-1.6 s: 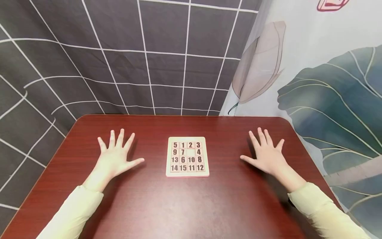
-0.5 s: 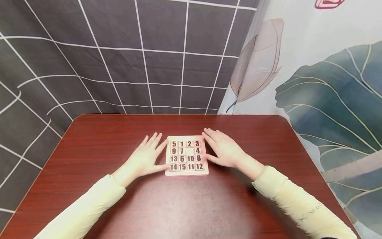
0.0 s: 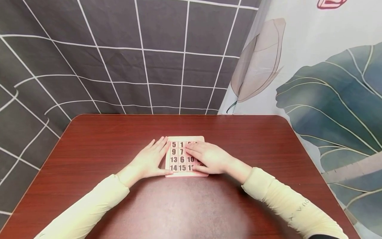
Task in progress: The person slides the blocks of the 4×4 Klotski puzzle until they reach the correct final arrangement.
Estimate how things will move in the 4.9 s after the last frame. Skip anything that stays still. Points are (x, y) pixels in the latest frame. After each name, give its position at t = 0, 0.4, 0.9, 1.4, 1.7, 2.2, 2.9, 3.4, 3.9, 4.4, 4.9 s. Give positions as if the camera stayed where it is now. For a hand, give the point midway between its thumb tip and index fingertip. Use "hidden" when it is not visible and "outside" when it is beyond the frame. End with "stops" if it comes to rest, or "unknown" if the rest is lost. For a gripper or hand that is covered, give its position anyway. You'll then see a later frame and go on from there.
number 6 tile: (182, 159) (182, 159) (182, 159) (182, 159) (182, 159) (181, 153) stops
number 7 tile: (181, 152) (182, 151) (190, 151) stops
number 10 tile: (190, 159) (190, 159) (190, 159) (190, 159) (190, 159) (190, 159) (190, 159) (189, 159) (182, 159) stops
right hand: (191, 159) (186, 161) (194, 161) (192, 165) (188, 168) (188, 161) (197, 167) (195, 169) (189, 171) (197, 174) unknown

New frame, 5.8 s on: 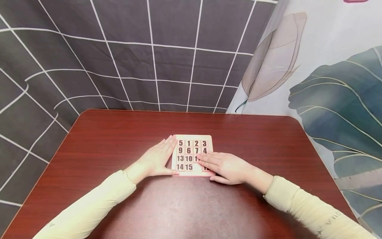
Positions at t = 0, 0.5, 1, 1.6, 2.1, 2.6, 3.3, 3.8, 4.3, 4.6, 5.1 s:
number 8 tile: (205, 158) (205, 158) (205, 158) (206, 158) (206, 159) (206, 165) stops
number 12 tile: (206, 169) (206, 168) (198, 167) stops
right hand: (206, 170) (216, 177) (207, 179) (212, 168) (214, 174) (215, 177) (212, 165) (212, 170) (212, 163) (211, 154) (210, 158)

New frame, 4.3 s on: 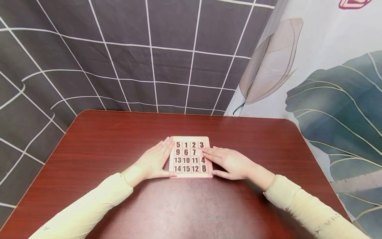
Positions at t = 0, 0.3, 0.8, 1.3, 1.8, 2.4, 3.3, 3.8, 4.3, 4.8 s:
right hand: (210, 165) (208, 156) (208, 160) (205, 157) (197, 156) (205, 156) (195, 155) (193, 156) (182, 155) (187, 154)

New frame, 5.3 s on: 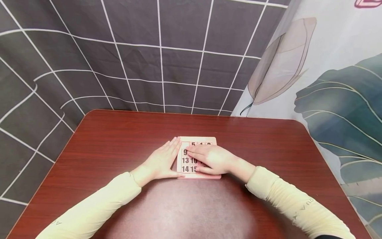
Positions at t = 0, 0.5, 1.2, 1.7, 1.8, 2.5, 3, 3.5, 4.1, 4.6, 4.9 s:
number 13 tile: (185, 160) (185, 160) (185, 160) (185, 159) (185, 156) (185, 152) stops
number 14 tile: (185, 169) (185, 169) (185, 169) (185, 169) (185, 169) (185, 169) (185, 167) (185, 161) stops
number 15 tile: (193, 169) (193, 169) (193, 169) (193, 169) (193, 169) (193, 169) (193, 169) (193, 169) (194, 170) (185, 169) (186, 169)
right hand: (194, 161) (192, 160) (192, 163) (193, 168) (193, 166) (193, 169) (194, 179) (194, 173) (203, 181) (195, 180) (199, 179)

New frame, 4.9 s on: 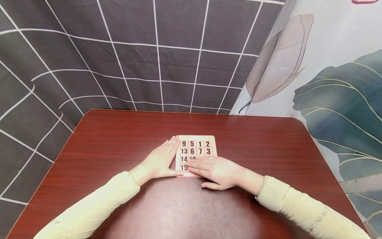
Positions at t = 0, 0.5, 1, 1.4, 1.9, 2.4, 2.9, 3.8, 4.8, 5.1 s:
number 3 tile: (208, 151) (208, 151) (208, 151) (208, 151) (208, 151) (208, 151) (208, 151) (208, 151) (209, 154) (209, 159)
number 4 tile: (209, 158) (209, 158) (209, 158) (209, 158) (209, 158) (209, 158) (209, 159) (210, 167) stops
number 8 tile: hidden hidden hidden hidden (210, 167) (203, 167) stops
number 12 tile: hidden (202, 168) (196, 168) (193, 168) stops
right hand: (197, 177) (214, 177) (208, 180) (206, 179) (222, 179) (216, 180) (216, 173) (218, 178) (216, 165) (217, 170)

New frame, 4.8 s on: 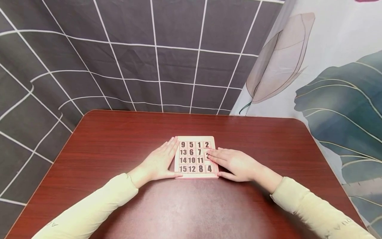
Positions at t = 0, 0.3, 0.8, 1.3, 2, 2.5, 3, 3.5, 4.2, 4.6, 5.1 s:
number 1 tile: (199, 145) (199, 145) (199, 145) (199, 145) (199, 145) (199, 144) (207, 145) hidden hidden hidden hidden
number 2 tile: (207, 145) (207, 145) (207, 145) (207, 148) (208, 153) (208, 153) (208, 153) hidden hidden hidden hidden
number 5 tile: (191, 145) (191, 145) (191, 145) (191, 145) (191, 145) (191, 145) (191, 145) (191, 145) (199, 144) hidden hidden
right hand: (215, 167) (217, 172) (214, 159) (213, 157) (211, 160) (205, 155) (213, 155) (196, 153) (203, 153) (196, 154) (187, 153)

